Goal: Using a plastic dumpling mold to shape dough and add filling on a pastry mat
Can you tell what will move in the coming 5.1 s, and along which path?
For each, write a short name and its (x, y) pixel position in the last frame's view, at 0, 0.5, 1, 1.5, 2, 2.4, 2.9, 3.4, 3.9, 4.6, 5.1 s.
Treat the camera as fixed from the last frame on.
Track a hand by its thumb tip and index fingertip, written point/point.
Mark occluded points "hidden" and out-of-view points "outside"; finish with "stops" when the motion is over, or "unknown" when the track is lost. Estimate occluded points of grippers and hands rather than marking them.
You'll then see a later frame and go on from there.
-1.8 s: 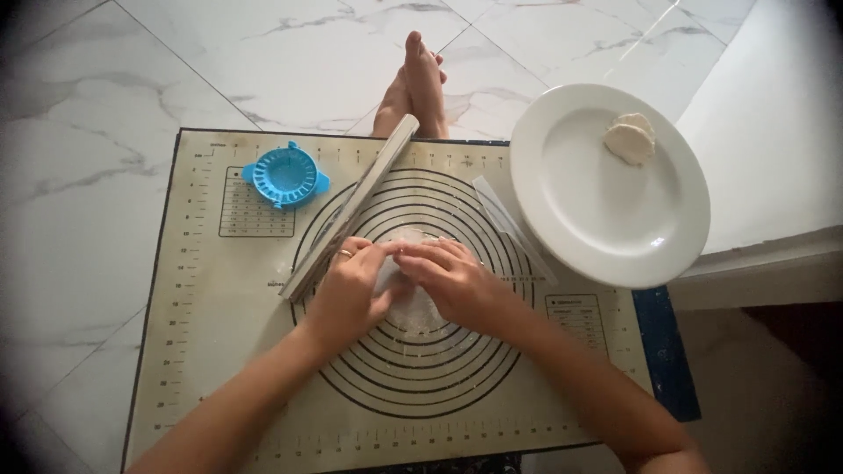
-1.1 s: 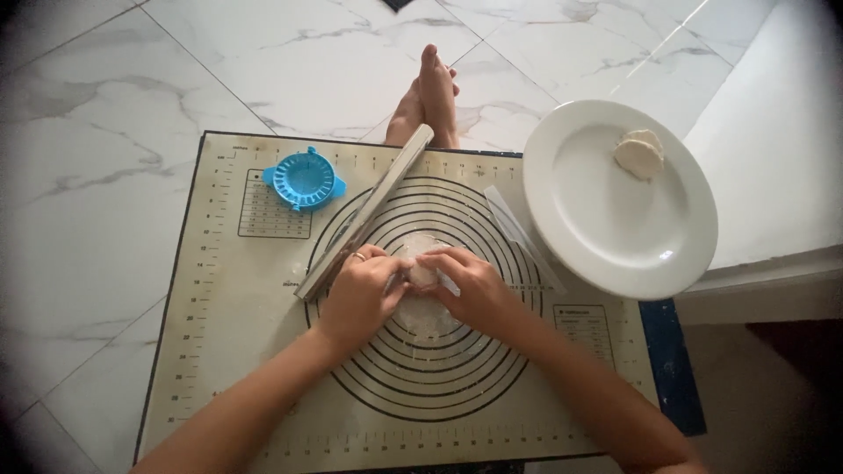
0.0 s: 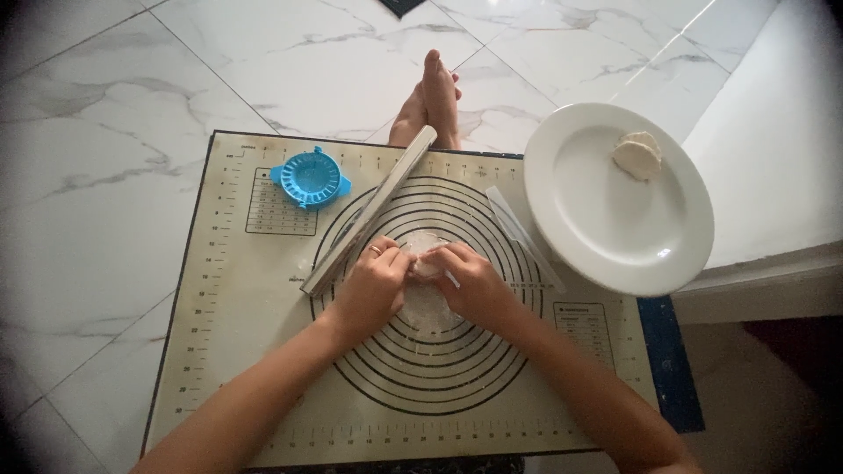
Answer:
left hand: (405, 268)/(410, 259) (406, 266)/(412, 264) (408, 268)/(411, 270) (410, 268)/(410, 271) (414, 261)/(412, 262) (416, 273)/(412, 263) (413, 272)/(419, 248) (417, 261)/(422, 246) (414, 255)/(416, 250) (407, 260)/(415, 249) (408, 259)/(418, 239)
right hand: (430, 274)/(425, 260) (430, 271)/(426, 264) (428, 271)/(427, 268) (429, 269)/(430, 267) (433, 264)/(430, 257) (435, 275)/(429, 264) (435, 270)/(431, 248) (433, 266)/(430, 254) (436, 258)/(434, 251) (450, 271)/(429, 248) (440, 276)/(429, 248)

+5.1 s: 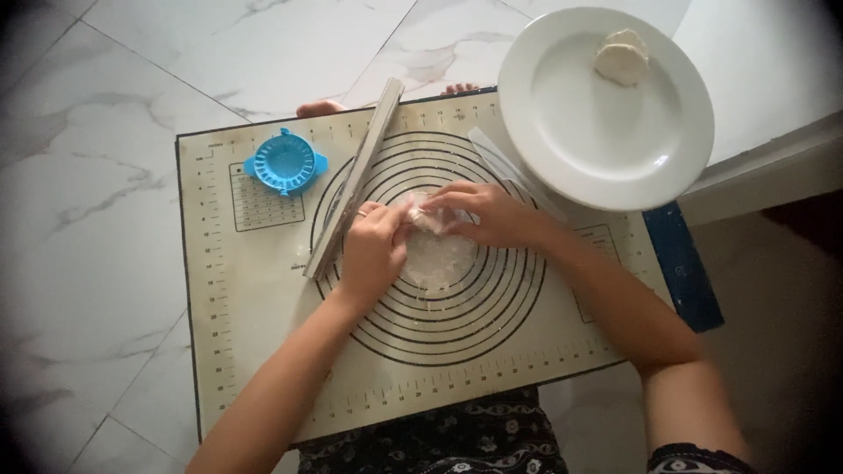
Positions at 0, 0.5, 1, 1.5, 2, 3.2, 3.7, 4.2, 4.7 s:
left hand: (405, 223)/(411, 201) (411, 228)/(412, 194) (423, 239)/(410, 194) (420, 233)/(413, 192) (414, 226)/(413, 191) (422, 233)/(415, 205) (418, 226)/(418, 220) (415, 227)/(419, 223) (421, 227)/(419, 208)
right hand: (441, 233)/(424, 208) (439, 238)/(420, 209) (439, 237)/(417, 208) (432, 230)/(413, 208) (428, 220)/(412, 203) (439, 232)/(428, 210) (436, 234)/(428, 212) (433, 230)/(430, 219) (440, 220)/(435, 196)

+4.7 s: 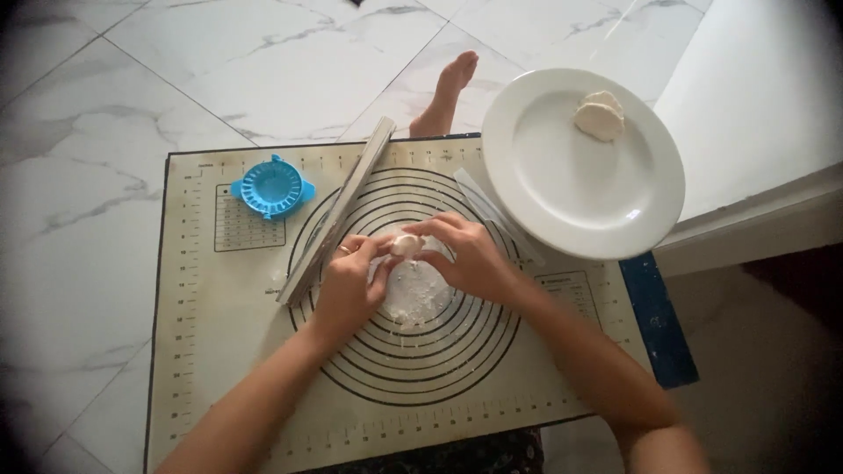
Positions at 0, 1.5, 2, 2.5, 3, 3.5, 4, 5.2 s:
left hand: (395, 260)/(394, 242) (399, 265)/(403, 239) (396, 269)/(399, 228) (398, 264)/(399, 250) (405, 258)/(401, 259) (400, 257)/(399, 259) (399, 246)/(403, 245) (399, 260)/(401, 242)
right hand: (412, 255)/(408, 232) (424, 271)/(415, 235) (404, 267)/(397, 228) (409, 268)/(408, 243) (414, 256)/(414, 250) stops

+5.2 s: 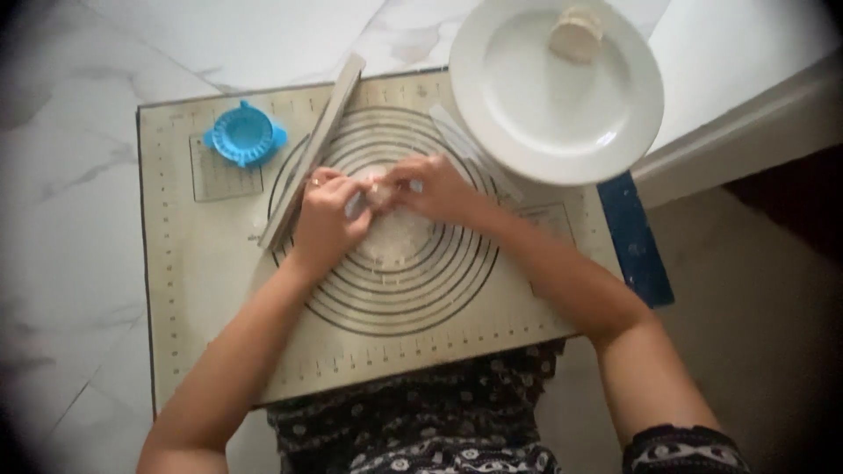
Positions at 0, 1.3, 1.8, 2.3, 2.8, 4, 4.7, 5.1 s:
left hand: (371, 207)/(371, 187) (375, 210)/(371, 187) (376, 205)/(370, 193) (375, 210)/(371, 193) (378, 218)/(369, 181) (373, 206)/(372, 204) (370, 203)/(371, 205) (369, 206)/(370, 194)
right hand: (386, 195)/(385, 191) (385, 203)/(380, 179) (376, 199)/(373, 184) (383, 199)/(377, 186) (388, 203)/(378, 173) (382, 212)/(376, 188) (382, 208)/(384, 196) (383, 207)/(378, 174)

